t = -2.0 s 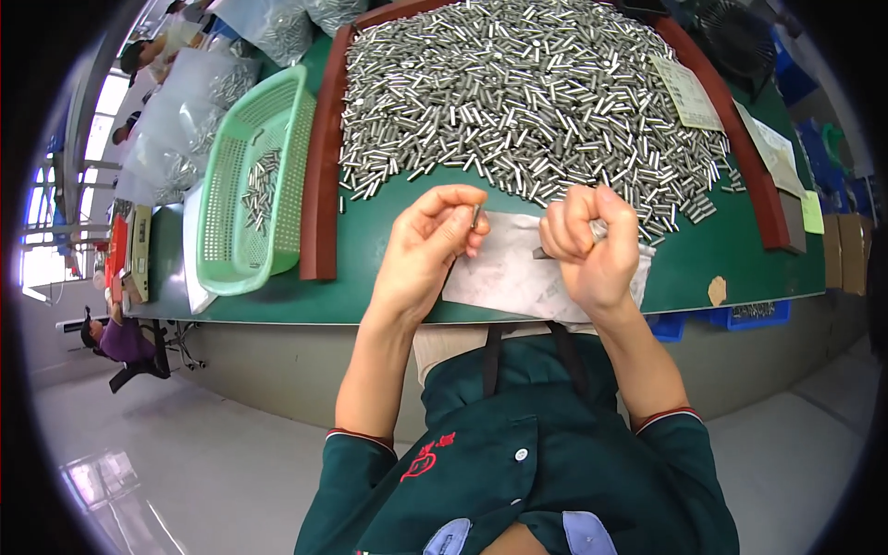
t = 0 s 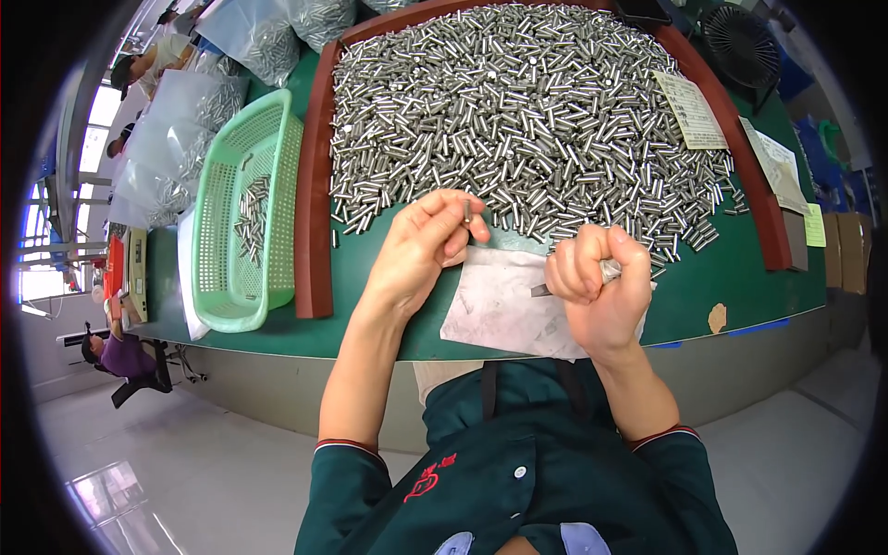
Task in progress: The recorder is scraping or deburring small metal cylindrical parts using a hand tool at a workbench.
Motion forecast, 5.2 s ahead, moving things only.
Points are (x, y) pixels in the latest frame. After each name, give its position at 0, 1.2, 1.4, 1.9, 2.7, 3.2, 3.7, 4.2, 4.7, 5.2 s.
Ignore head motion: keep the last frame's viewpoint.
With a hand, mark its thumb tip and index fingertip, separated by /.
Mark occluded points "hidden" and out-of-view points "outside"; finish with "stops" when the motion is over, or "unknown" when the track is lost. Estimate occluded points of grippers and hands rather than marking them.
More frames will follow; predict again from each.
metal scraper with wrapped handle: (580, 279) (583, 279) (581, 275) (581, 282) (572, 281) (561, 281) (566, 280) (565, 283) (566, 281) hidden
small steel pin: (468, 212) (485, 232) (514, 291) (519, 291) (518, 290) (516, 291) (455, 246) hidden hidden hidden
left hand: (455, 203)/(478, 207) (482, 235)/(477, 240) (508, 295)/(498, 292) (507, 296)/(497, 295) (505, 296)/(497, 296) (505, 298)/(497, 298) (443, 238)/(461, 234) (443, 219)/(433, 217) (421, 208)/(428, 214) (440, 219)/(451, 211)
right hand: (610, 230)/(595, 285) (615, 225)/(599, 287) (612, 217)/(599, 280) (612, 225)/(595, 286) (604, 228)/(585, 290) (589, 227)/(575, 289) (588, 232)/(578, 288) stops

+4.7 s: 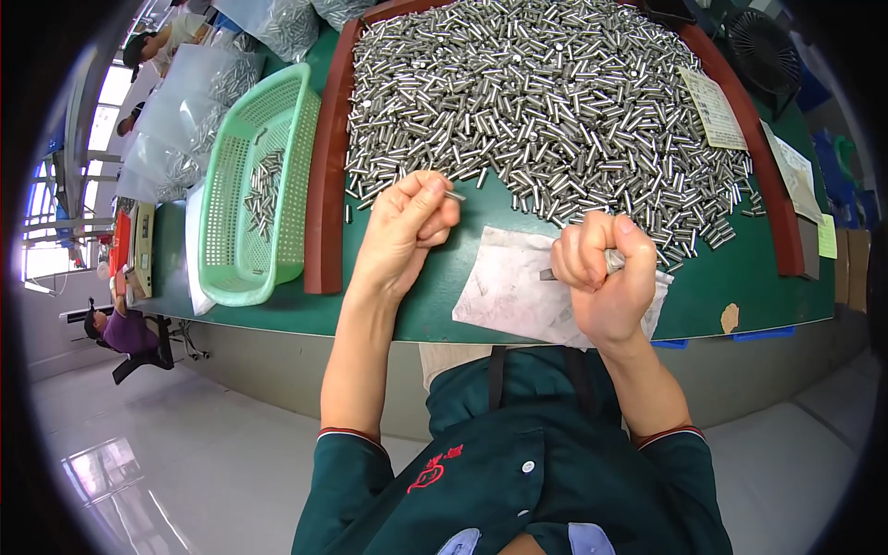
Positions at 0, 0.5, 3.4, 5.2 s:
left hand: (440, 186)/(446, 192) (459, 198)/(469, 191) (454, 232)/(428, 221) (423, 203)/(414, 192)

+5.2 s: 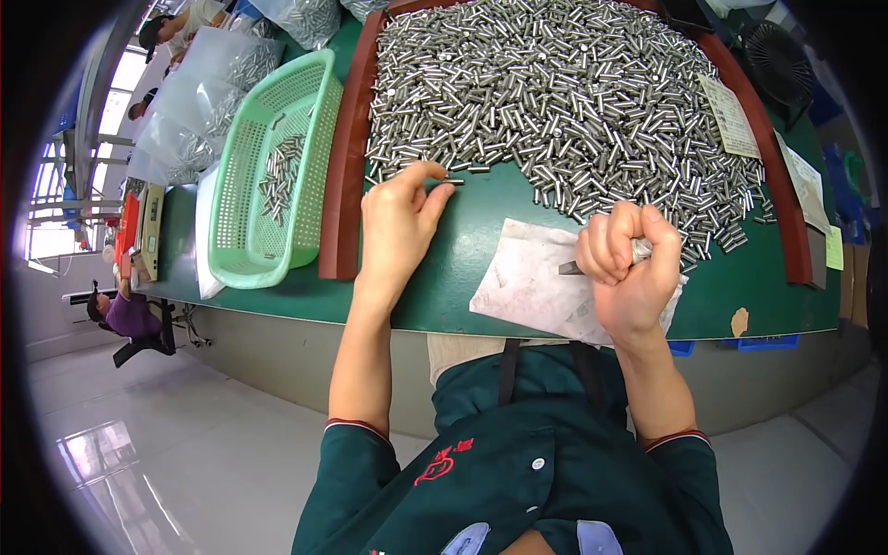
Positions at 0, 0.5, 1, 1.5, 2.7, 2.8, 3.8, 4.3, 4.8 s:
small steel pin: (454, 182) (542, 258) (546, 263) (550, 266) (473, 203) (472, 203) hidden hidden hidden
small steel pin: hidden hidden hidden hidden hidden hidden (468, 170) (468, 167) (532, 249)
left hand: (443, 193)/(435, 181) (522, 263)/(522, 255) unknown

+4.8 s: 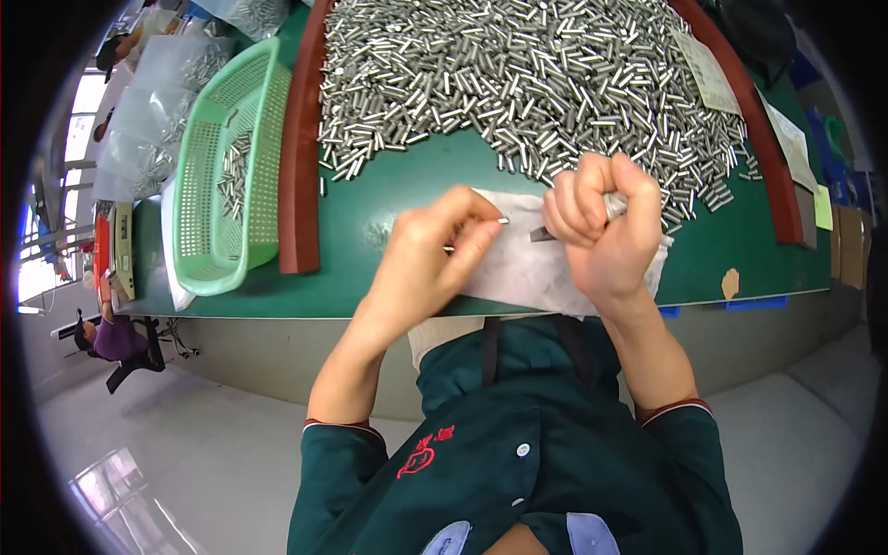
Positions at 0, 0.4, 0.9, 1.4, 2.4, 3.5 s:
small steel pin: (501, 221) (522, 240) (521, 241) (501, 224) hidden hidden
left hand: (489, 225)/(482, 219) (507, 247)/(502, 245) (506, 247)/(501, 245) (483, 231)/(477, 230) (394, 151)/(375, 161) (351, 148)/(382, 149)

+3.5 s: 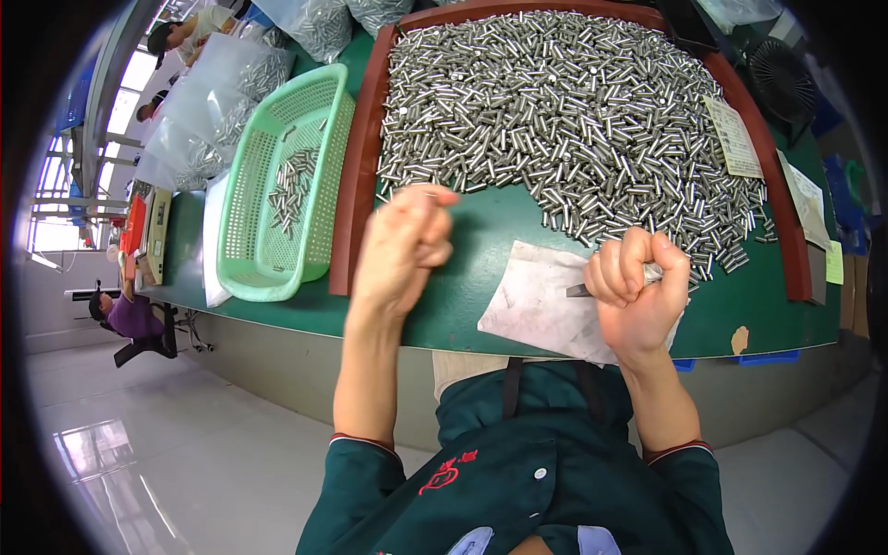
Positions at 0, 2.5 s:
left hand: (415, 191)/(441, 195) (451, 182)/(451, 178)

